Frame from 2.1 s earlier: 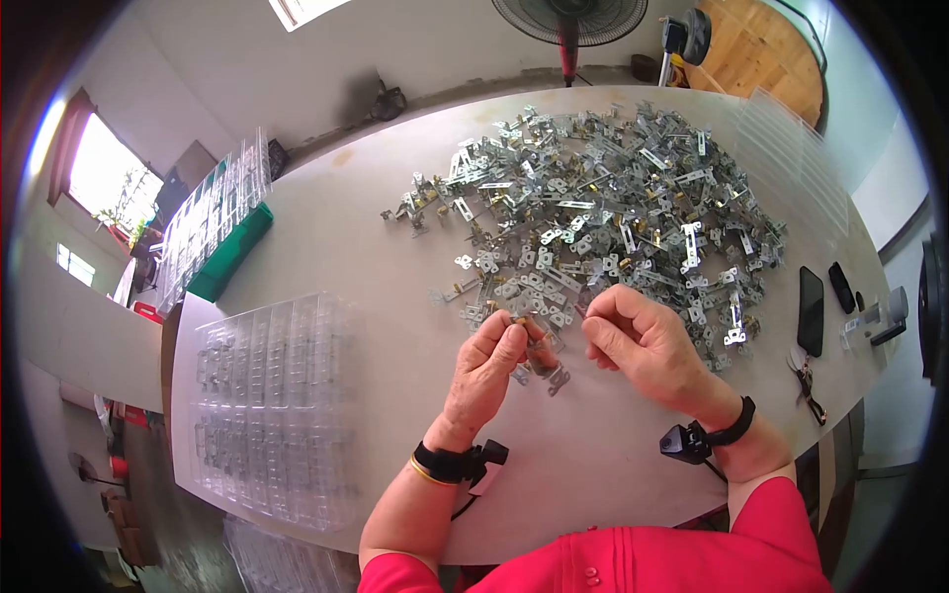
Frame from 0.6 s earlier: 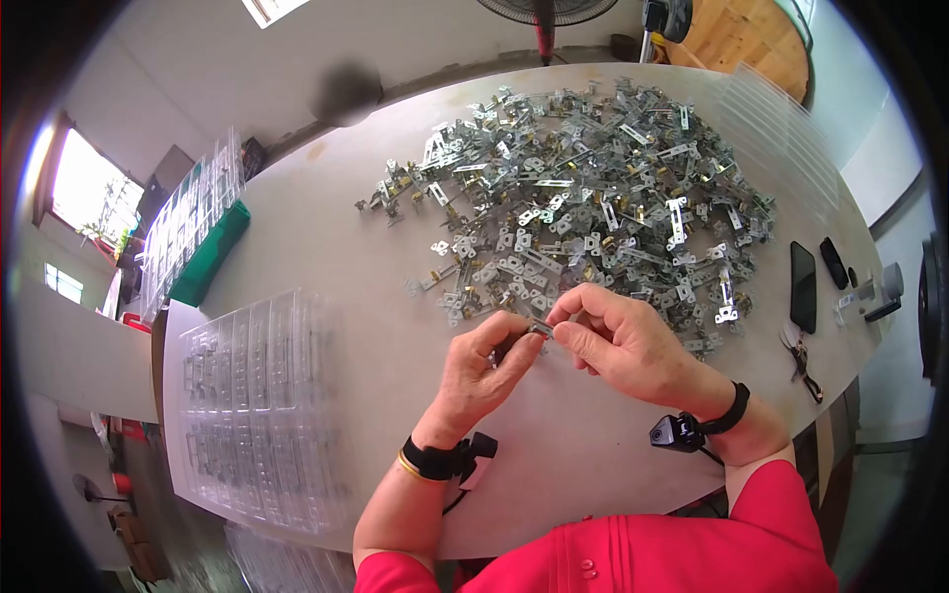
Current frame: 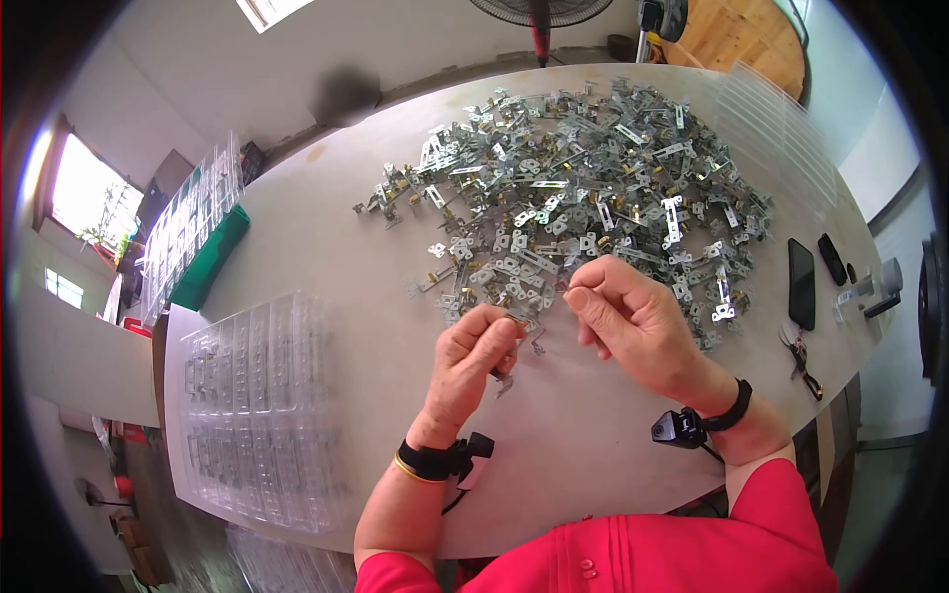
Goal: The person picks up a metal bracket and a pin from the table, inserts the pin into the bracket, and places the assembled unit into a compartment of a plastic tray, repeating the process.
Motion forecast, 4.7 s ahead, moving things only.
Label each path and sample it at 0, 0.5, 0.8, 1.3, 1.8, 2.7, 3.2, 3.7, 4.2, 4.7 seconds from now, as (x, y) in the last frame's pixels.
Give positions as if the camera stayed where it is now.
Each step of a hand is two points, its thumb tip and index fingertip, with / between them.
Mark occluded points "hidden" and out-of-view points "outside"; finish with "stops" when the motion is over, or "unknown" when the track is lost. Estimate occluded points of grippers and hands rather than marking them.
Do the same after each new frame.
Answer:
slotted metal bracket: (507, 353) (507, 353) (521, 354) (542, 347) (535, 326) (551, 318) (530, 308) (539, 315) (535, 304) (549, 322)
thin metal pin: (564, 292) (543, 307) (549, 313) (543, 326) (554, 303) (562, 288) (546, 309) (546, 324) (564, 287) (563, 285)
left hand: (510, 324)/(520, 336) (502, 320)/(514, 334) (521, 336)/(527, 340) (548, 361)/(538, 354) (548, 343)/(529, 336) (541, 342)/(549, 334) (535, 330)/(523, 309) (543, 334)/(529, 313) (537, 332)/(532, 316) (556, 344)/(549, 319)
right hand: (576, 298)/(574, 302) (562, 316)/(562, 315) (565, 316)/(558, 311) (559, 322)/(553, 333) (565, 308)/(561, 310) (573, 289)/(569, 292) (565, 319)/(567, 311) (561, 331)/(566, 325) (580, 289)/(581, 283) (574, 292)/(568, 292)

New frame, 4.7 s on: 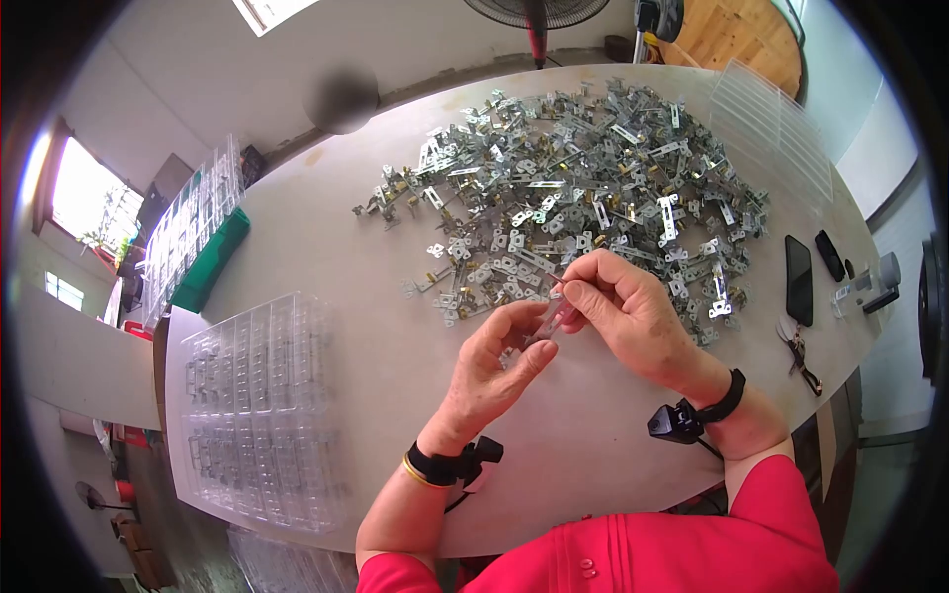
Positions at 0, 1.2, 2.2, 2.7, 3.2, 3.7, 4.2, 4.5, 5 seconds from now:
slotted metal bracket: (546, 319) (398, 234) (202, 367) (207, 365) hidden hidden hidden hidden hidden
thin metal pin: (559, 282) (522, 437) (515, 432) (513, 430) stops
left hand: (553, 341)/(546, 317) (404, 256)/(409, 254) (208, 369)/(207, 372) (216, 371)/(214, 372) (219, 337)/(220, 335) outside outside outside/(692, 566) (425, 276)/(411, 254)
right hand: (570, 288)/(564, 289) (537, 432)/(537, 427) (528, 428)/(534, 426) (525, 427)/(530, 423) (525, 426)/(529, 421) stops

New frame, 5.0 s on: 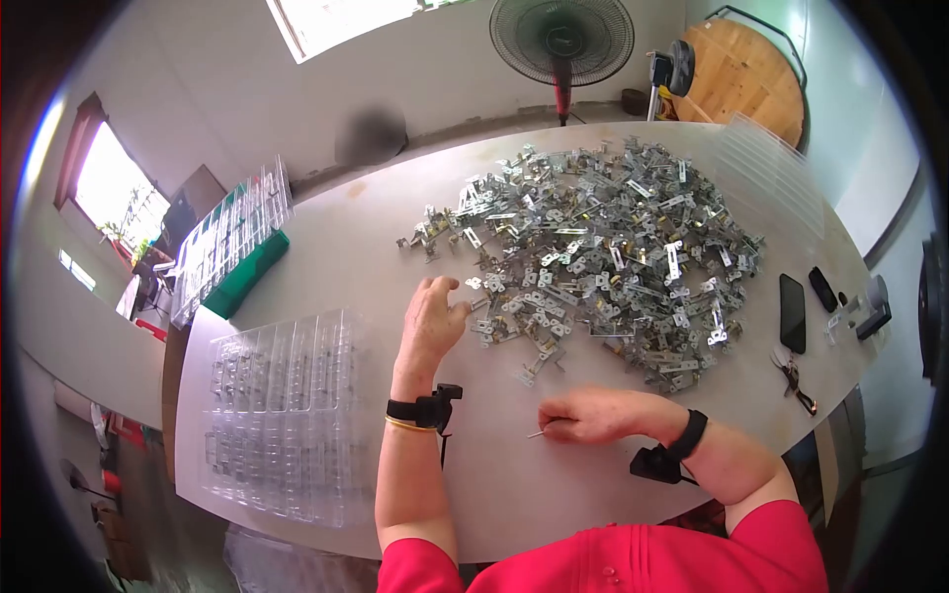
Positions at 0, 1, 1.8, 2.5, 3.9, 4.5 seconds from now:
slotted metal bracket: (474, 305) (499, 274) (547, 297) (543, 318) (547, 315) (534, 302)
thin metal pin: (535, 434) (532, 433) (563, 290) (546, 301) (553, 307) (566, 311)
left hand: (464, 303)/(453, 283) (484, 287)/(489, 285) (535, 313)/(536, 299) (544, 315)/(553, 317) (545, 324)/(545, 310) (532, 307)/(536, 309)
right hand: (552, 431)/(549, 429) (550, 432)/(548, 428) (572, 293)/(569, 290) (560, 301)/(563, 299) (560, 305)/(560, 309) (574, 308)/(575, 316)

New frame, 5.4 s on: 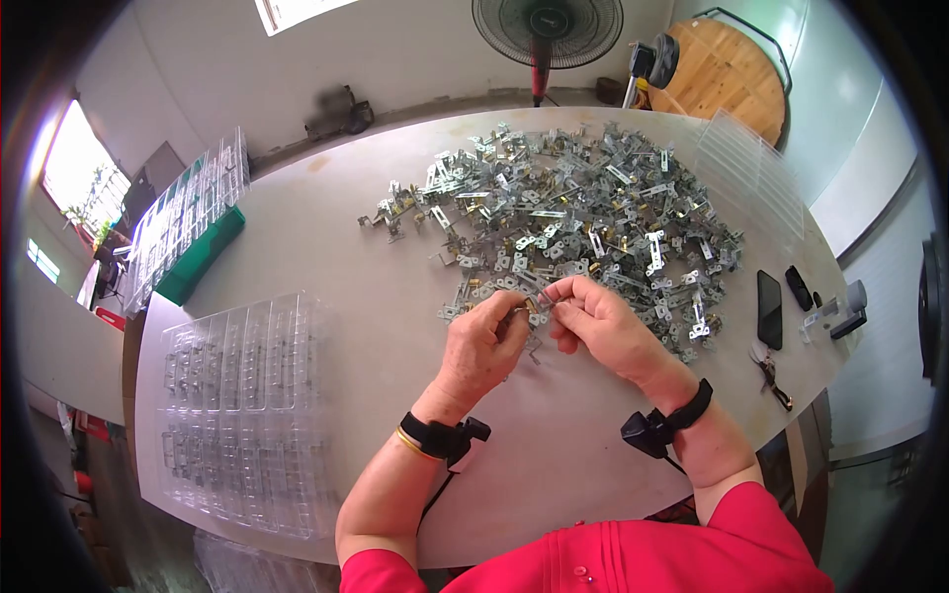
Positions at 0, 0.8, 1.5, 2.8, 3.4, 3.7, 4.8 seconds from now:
slotted metal bracket: (531, 307) (530, 308) (542, 284) (489, 304) (503, 296) (511, 294) (492, 307)
thin metal pin: (547, 302) (555, 313) (582, 279) (513, 293) (526, 293) (521, 300) (530, 291)
left hand: (521, 313)/(522, 305) (532, 317)/(526, 315) (493, 289)/(515, 271) (486, 289)/(495, 292) (501, 299)/(500, 299) (517, 309)/(513, 308) (489, 291)/(495, 295)
right hand: (554, 301)/(544, 304) (567, 312)/(567, 309) (602, 268)/(589, 275) (523, 295)/(523, 299) (535, 299)/(533, 290) (529, 306)/(526, 301) (538, 296)/(541, 305)

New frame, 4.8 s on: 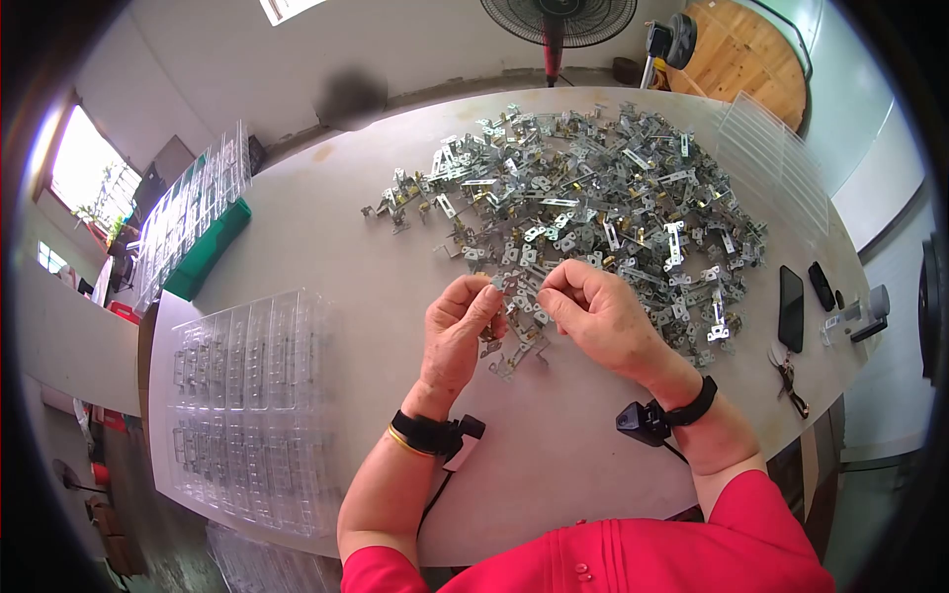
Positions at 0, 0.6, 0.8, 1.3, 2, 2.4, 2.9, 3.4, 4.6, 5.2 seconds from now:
slotted metal bracket: (495, 307) (509, 306) (518, 311) (540, 319) (531, 293) (537, 279) (528, 256) (501, 284) (525, 279) (527, 290)
thin metal pin: (535, 291) (543, 285) (539, 289) (539, 287) (547, 274) (568, 244) (563, 243) hidden (544, 282) (541, 292)
left hand: (492, 289)/(499, 294) (516, 306)/(515, 304) (522, 312)/(518, 309) (544, 332)/(536, 316) (512, 298)/(516, 288) (484, 284)/(510, 277) (517, 298)/(541, 295) (474, 279)/(493, 270) (515, 301)/(510, 289) (518, 304)/(517, 296)
right hand: (544, 296)/(548, 305) (552, 289)/(549, 289) (551, 286)/(544, 296) (542, 289)/(539, 290) (553, 276)/(550, 283) (574, 252)/(567, 259) (572, 254)/(563, 249) (525, 324)/(526, 317) (558, 286)/(561, 284) (555, 291)/(564, 290)

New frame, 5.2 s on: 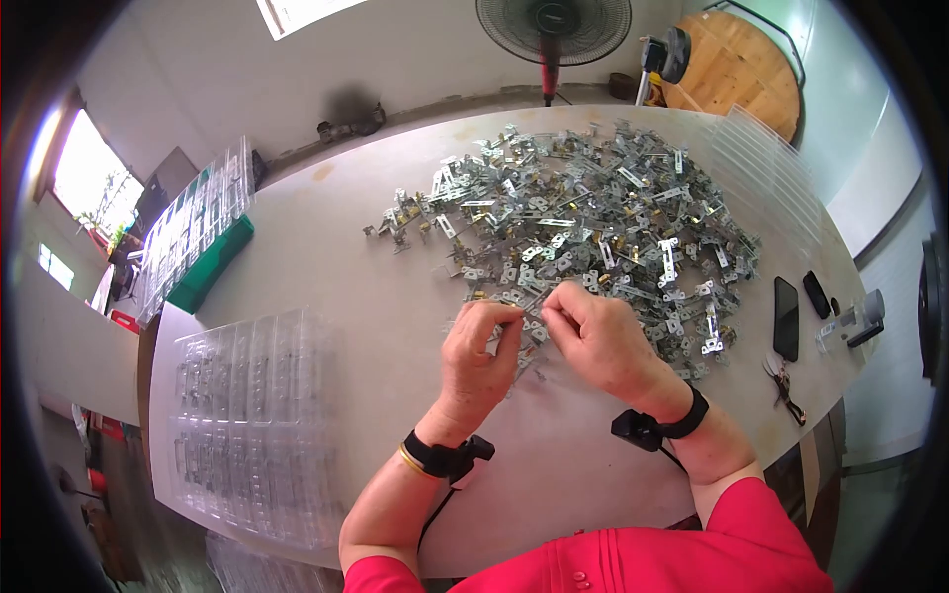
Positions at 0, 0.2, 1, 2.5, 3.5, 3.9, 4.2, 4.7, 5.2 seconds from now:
slotted metal bracket: (525, 308) (518, 309) (519, 329) (513, 332) (208, 476) (213, 472) (214, 473) (219, 466) (206, 498)
thin metal pin: (538, 310) (536, 313) (560, 280) (619, 266) (574, 323) (571, 329) (568, 335) (569, 339) (564, 350)
left hand: (516, 322)/(515, 314) (512, 319)/(511, 311) (533, 329)/(527, 316) (525, 316)/(513, 294) (213, 464)/(207, 459) (222, 470)/(218, 466) (227, 473)/(223, 470) (232, 474)/(226, 472) (300, 443)/(291, 442)
right hand: (551, 309)/(560, 308) (547, 317)/(552, 315) (572, 274)/(564, 277) (639, 278)/(630, 268) (597, 333)/(588, 332) (597, 339)/(589, 336) (590, 343)/(583, 343) (589, 347)/(585, 346) (587, 357)/(582, 357)

